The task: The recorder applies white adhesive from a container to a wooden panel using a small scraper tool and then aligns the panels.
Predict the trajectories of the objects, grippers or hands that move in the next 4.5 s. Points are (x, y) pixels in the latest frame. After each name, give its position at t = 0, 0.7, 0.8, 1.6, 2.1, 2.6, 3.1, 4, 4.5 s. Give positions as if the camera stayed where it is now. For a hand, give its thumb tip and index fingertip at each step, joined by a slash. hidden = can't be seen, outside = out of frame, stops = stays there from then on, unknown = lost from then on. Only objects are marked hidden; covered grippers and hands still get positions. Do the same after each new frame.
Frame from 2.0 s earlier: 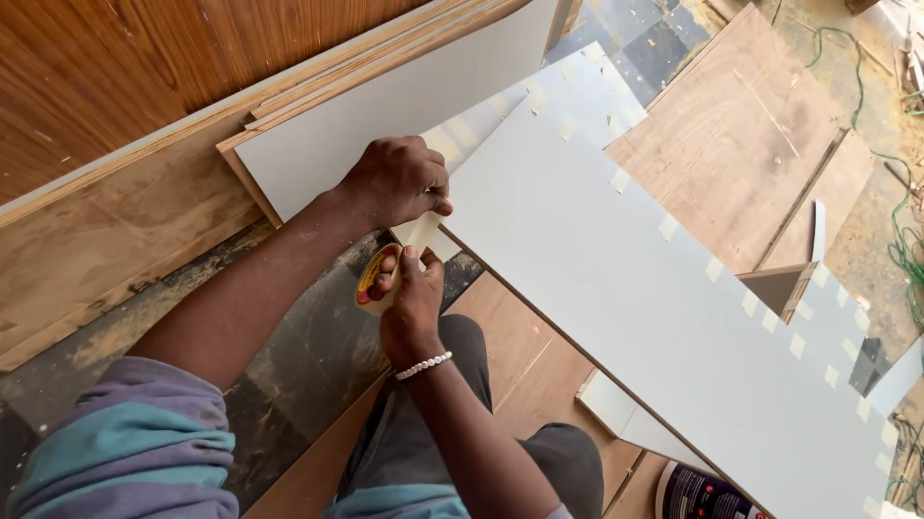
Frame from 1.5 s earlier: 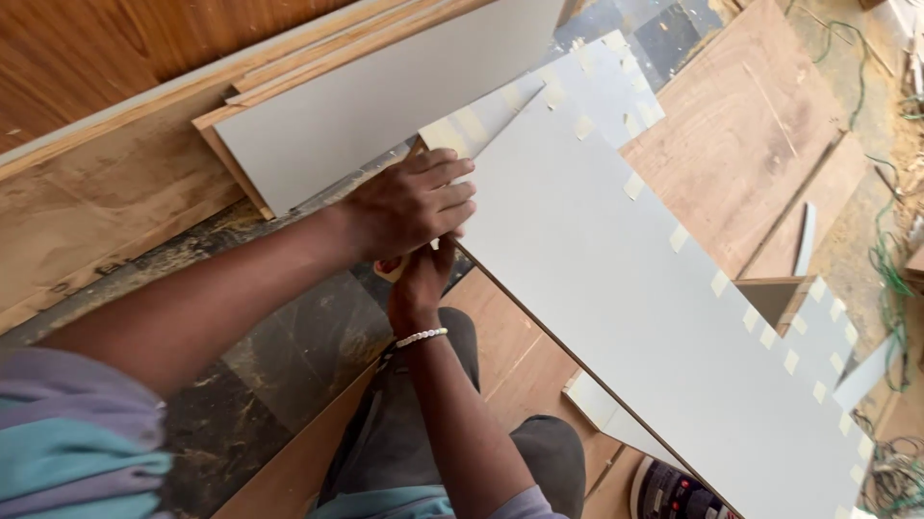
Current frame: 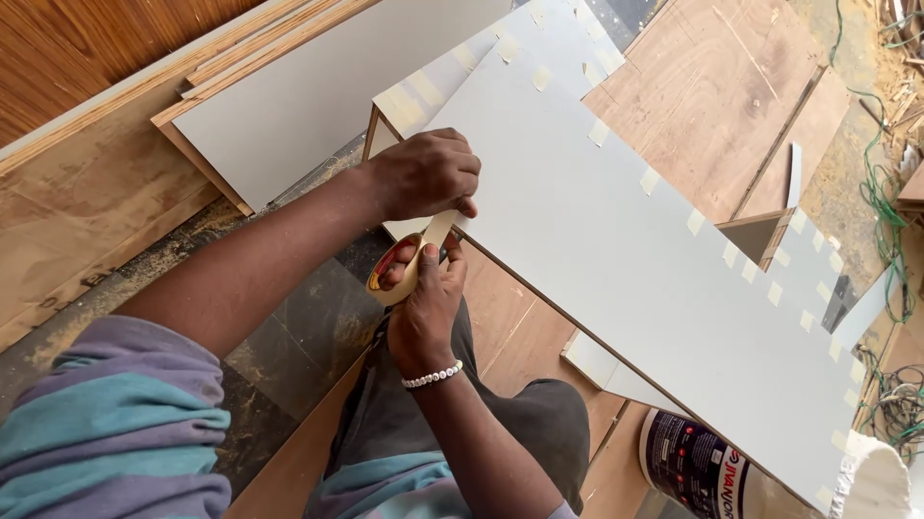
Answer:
roll of masking tape: (396, 270) hidden hidden (445, 306) (425, 309) (447, 311) (465, 313) (480, 318) hidden
left hand: (477, 213)/(448, 195) (458, 241)/(465, 198) (451, 219)/(468, 187) (448, 268)/(453, 232) (505, 256)/(488, 244) (483, 244)/(503, 224) (472, 230)/(492, 216) (557, 285)/(555, 249) (540, 284)/(560, 258)
right hand: (434, 243)/(441, 224) (424, 240)/(451, 221) (433, 232)/(442, 214) (440, 321)/(503, 279) (464, 286)/(461, 280) (462, 258)/(471, 239) (448, 332)/(448, 325) (512, 299)/(506, 297) (513, 293)/(515, 278)

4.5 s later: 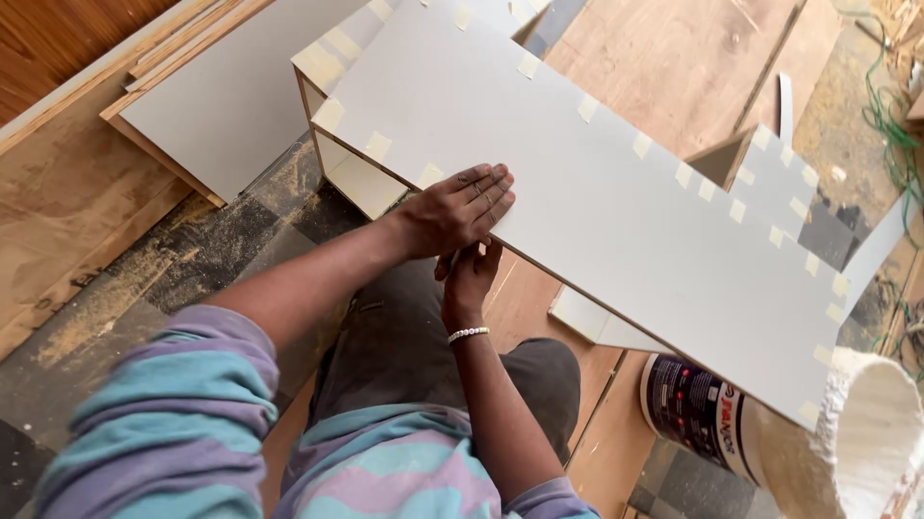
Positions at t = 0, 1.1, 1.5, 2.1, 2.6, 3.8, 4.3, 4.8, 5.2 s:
roll of masking tape: hidden (481, 305) (497, 317) (525, 336) (535, 321) (525, 365) (585, 360) (567, 329) (574, 349)
left hand: (491, 220)/(508, 191) (549, 251)/(543, 228) (534, 269)/(545, 233) (528, 268)/(551, 237) (580, 284)/(563, 273) (572, 272)/(591, 257) (609, 336)/(597, 321) (634, 289)/(649, 261) (613, 297)/(636, 275)
right hand: (474, 237)/(476, 223) (512, 285)/(516, 280) (505, 269)/(504, 267) (521, 335)/(543, 305) (566, 313)/(572, 295) (513, 360)/(524, 351) (604, 365)/(642, 338) (598, 318)/(590, 315) (583, 301)/(594, 288)

